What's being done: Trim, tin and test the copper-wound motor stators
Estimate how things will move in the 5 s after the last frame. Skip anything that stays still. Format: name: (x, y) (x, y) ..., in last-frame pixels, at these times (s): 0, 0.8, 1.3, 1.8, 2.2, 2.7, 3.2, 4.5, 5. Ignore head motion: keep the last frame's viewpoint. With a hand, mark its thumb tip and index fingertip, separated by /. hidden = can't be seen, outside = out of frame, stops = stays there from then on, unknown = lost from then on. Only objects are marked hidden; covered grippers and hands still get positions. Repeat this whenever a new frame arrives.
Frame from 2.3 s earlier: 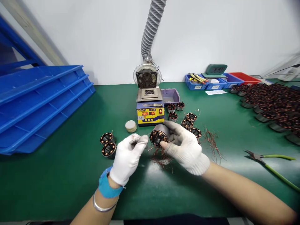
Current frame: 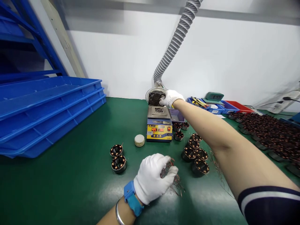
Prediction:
copper-wound motor stator: (163, 99) (149, 150) (163, 128) (164, 102) (162, 104) (163, 103) (162, 105) (220, 142) (209, 145)
copper-wound motor stator: (116, 151) (116, 151) (116, 151) (116, 151) (124, 153) (134, 156) (144, 159) (147, 157) (149, 157)
left hand: (172, 168)/(172, 161) (159, 152)/(152, 143) (160, 155)/(151, 138) (142, 147)/(133, 139) (147, 147)/(136, 137) (156, 153)/(147, 138) (155, 161)/(141, 151) (162, 160)/(151, 160) (163, 160)/(153, 158)

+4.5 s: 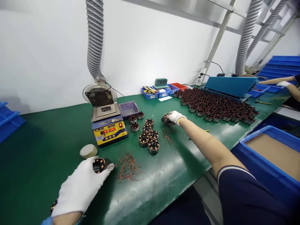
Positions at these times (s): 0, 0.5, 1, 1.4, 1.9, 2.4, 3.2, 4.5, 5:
copper-wound motor stator: (166, 119) (160, 126) (161, 132) stops
copper-wound motor stator: (101, 166) (102, 164) (106, 164) (105, 164) (110, 147) (110, 146) (102, 106) (89, 102) (64, 155)
left hand: (112, 161)/(104, 167) (113, 161)/(104, 164) (118, 163)/(104, 151) (118, 167)/(108, 147) (68, 184)/(83, 185) (99, 169)/(90, 189) (108, 164)/(104, 156) (115, 166)/(107, 155) (97, 158)/(84, 149)
right hand: (165, 118)/(165, 120) (158, 126)/(160, 127) (120, 169)/(117, 151) (111, 173)/(107, 153) (119, 154)/(120, 134) (117, 152)/(119, 136) (111, 108)/(114, 101) (101, 105)/(103, 100) (85, 148)/(91, 133)

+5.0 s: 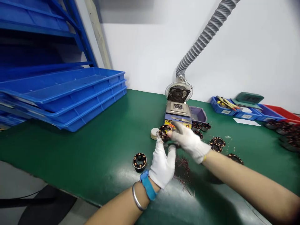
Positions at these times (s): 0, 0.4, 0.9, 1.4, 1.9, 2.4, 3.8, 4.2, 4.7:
copper-wound motor stator: (165, 133) (170, 148) (180, 99) (179, 101) (179, 101) (179, 100) (233, 151) stops
copper-wound motor stator: (140, 162) (140, 162) (140, 162) (140, 162) (140, 162) (140, 162) (143, 163) (171, 164) (189, 161)
left hand: (174, 147)/(164, 132) (181, 152)/(172, 137) (182, 158)/(175, 137) (183, 160)/(177, 139) (182, 160)/(177, 140) (181, 161)/(176, 142) (153, 165)/(139, 145) (178, 169)/(170, 153) (190, 168)/(188, 141)
right hand: (168, 133)/(170, 122) (168, 141)/(168, 147) (180, 101)/(182, 92) (177, 104)/(180, 96) stops

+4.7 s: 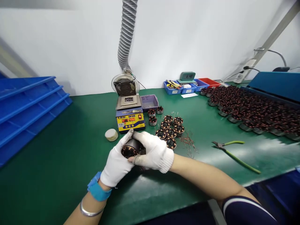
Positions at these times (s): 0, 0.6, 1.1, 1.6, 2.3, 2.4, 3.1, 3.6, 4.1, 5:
copper-wound motor stator: (133, 149) (138, 137) (137, 139) (140, 124) (125, 90) (125, 92) (126, 87) (113, 140) (120, 130) (131, 94)
left hand: (138, 155)/(130, 132) (88, 154)/(100, 157) (128, 150)/(122, 161) (129, 153)/(127, 158) (138, 154)/(139, 150) (139, 155)/(139, 149) (136, 150)/(135, 142) (120, 141)/(112, 133) (127, 144)/(115, 132) (133, 147)/(124, 132)
right hand: (128, 161)/(129, 135) (137, 145)/(137, 125) (135, 148)/(136, 127) (137, 130)/(140, 113) (127, 95)/(126, 88) (127, 96)/(126, 90) (128, 94)/(126, 85) (109, 149)/(118, 129) (118, 125)/(122, 115) (130, 98)/(131, 90)

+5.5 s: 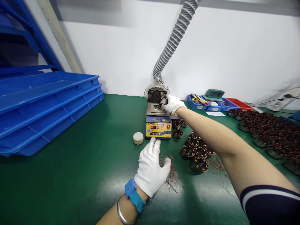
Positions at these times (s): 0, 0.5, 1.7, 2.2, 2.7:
copper-wound motor stator: (165, 103) (165, 99) (234, 185) (225, 168) (223, 163)
left hand: (165, 158)/(159, 140) (165, 158)/(160, 140) (198, 164)/(195, 146) (201, 158)/(199, 143) (202, 159)/(199, 144)
right hand: (163, 106)/(164, 99) (163, 103)/(165, 95) (237, 183)/(231, 180) (226, 158)/(213, 144) (222, 155)/(209, 146)

